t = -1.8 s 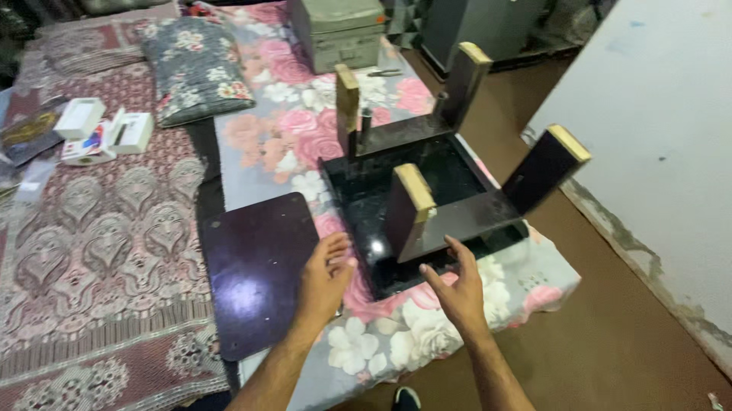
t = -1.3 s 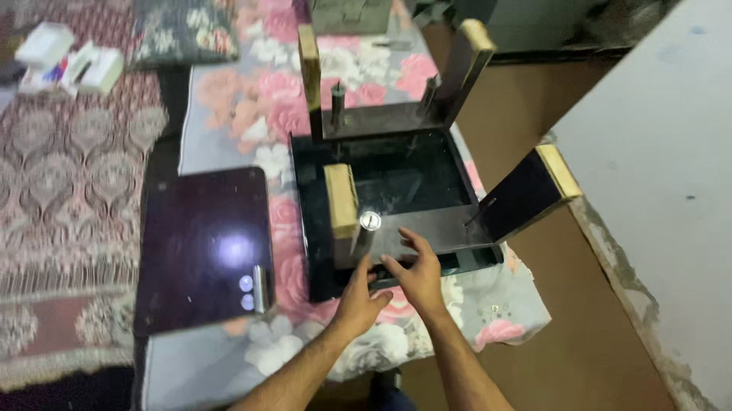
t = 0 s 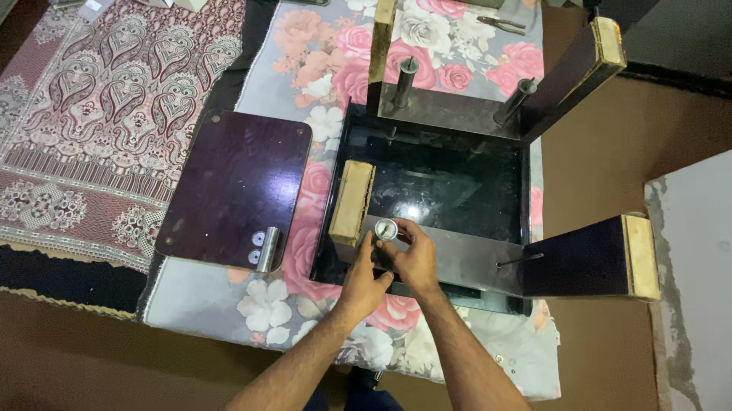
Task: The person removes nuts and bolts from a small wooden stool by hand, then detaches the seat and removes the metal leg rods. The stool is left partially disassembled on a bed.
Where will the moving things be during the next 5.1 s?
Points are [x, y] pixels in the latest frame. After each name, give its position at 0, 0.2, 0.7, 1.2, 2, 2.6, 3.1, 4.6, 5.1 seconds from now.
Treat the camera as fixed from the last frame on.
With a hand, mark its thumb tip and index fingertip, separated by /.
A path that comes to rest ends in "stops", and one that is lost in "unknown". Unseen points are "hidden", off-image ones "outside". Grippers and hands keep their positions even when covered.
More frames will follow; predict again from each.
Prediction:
shiny metal tube: [383, 239] [384, 238] [384, 238] [384, 239] [384, 236] [397, 219] hidden hidden hidden
round metal end cap: [387, 229] [386, 229] [386, 227] [386, 230] [388, 225] [432, 204] [356, 228] [219, 255] [219, 255]
left hand: [390, 276]/[366, 233] [390, 275]/[368, 233] [394, 270]/[372, 227] [395, 269]/[375, 228] [392, 269]/[371, 226] [393, 255]/[381, 214] [332, 247]/[336, 239] [163, 258]/[172, 254] [290, 263]/[298, 254]
right hand: [379, 242]/[391, 220] [379, 243]/[394, 212] [375, 241]/[385, 215] [374, 243]/[383, 216] [377, 240]/[387, 210] [424, 206]/[411, 200] [348, 249]/[344, 234] [234, 248]/[245, 235] [344, 249]/[356, 236]

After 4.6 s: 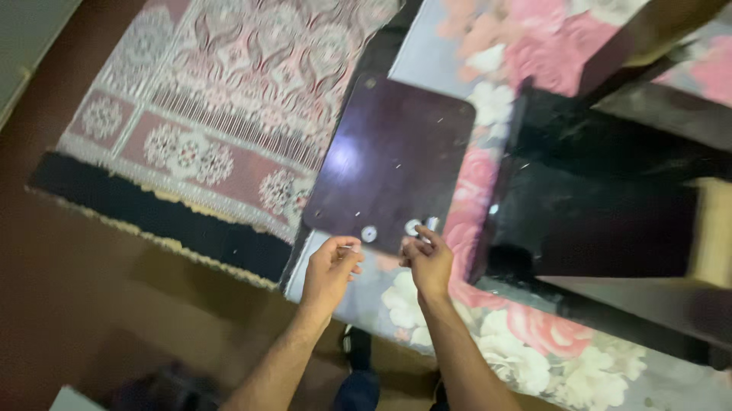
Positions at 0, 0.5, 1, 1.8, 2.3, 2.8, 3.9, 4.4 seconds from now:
shiny metal tube: hidden hidden [612, 269] outside outside [594, 287] [284, 201] [298, 193]
round metal end cap: hidden hidden hidden hidden hidden hidden [405, 226] [364, 213]
left hand: [357, 250]/[359, 244] [557, 304]/[558, 291] [608, 329]/[605, 315] [643, 330]/[640, 317] outside [653, 352]/[564, 270] [271, 200]/[275, 187] [296, 183]/[292, 179]
right hand: [407, 241]/[415, 226] [660, 310]/[674, 294] [605, 283]/[637, 253] outside outside [660, 371]/[666, 306] [405, 240]/[408, 238] [360, 214]/[371, 211]

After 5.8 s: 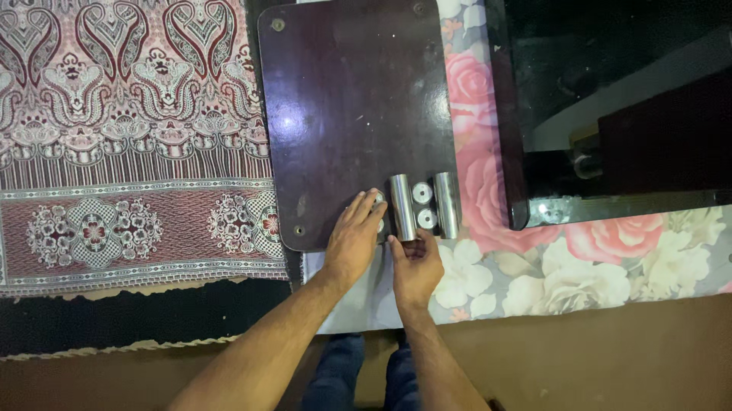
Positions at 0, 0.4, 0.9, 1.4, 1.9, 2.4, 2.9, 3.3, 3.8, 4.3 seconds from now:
left hand: [374, 226]/[383, 202] [378, 237]/[377, 207] [515, 296]/[494, 237] outside outside outside outside outside outside outside
right hand: [392, 238]/[412, 231] [394, 253]/[421, 240] [657, 338]/[729, 315] outside outside outside outside outside outside outside

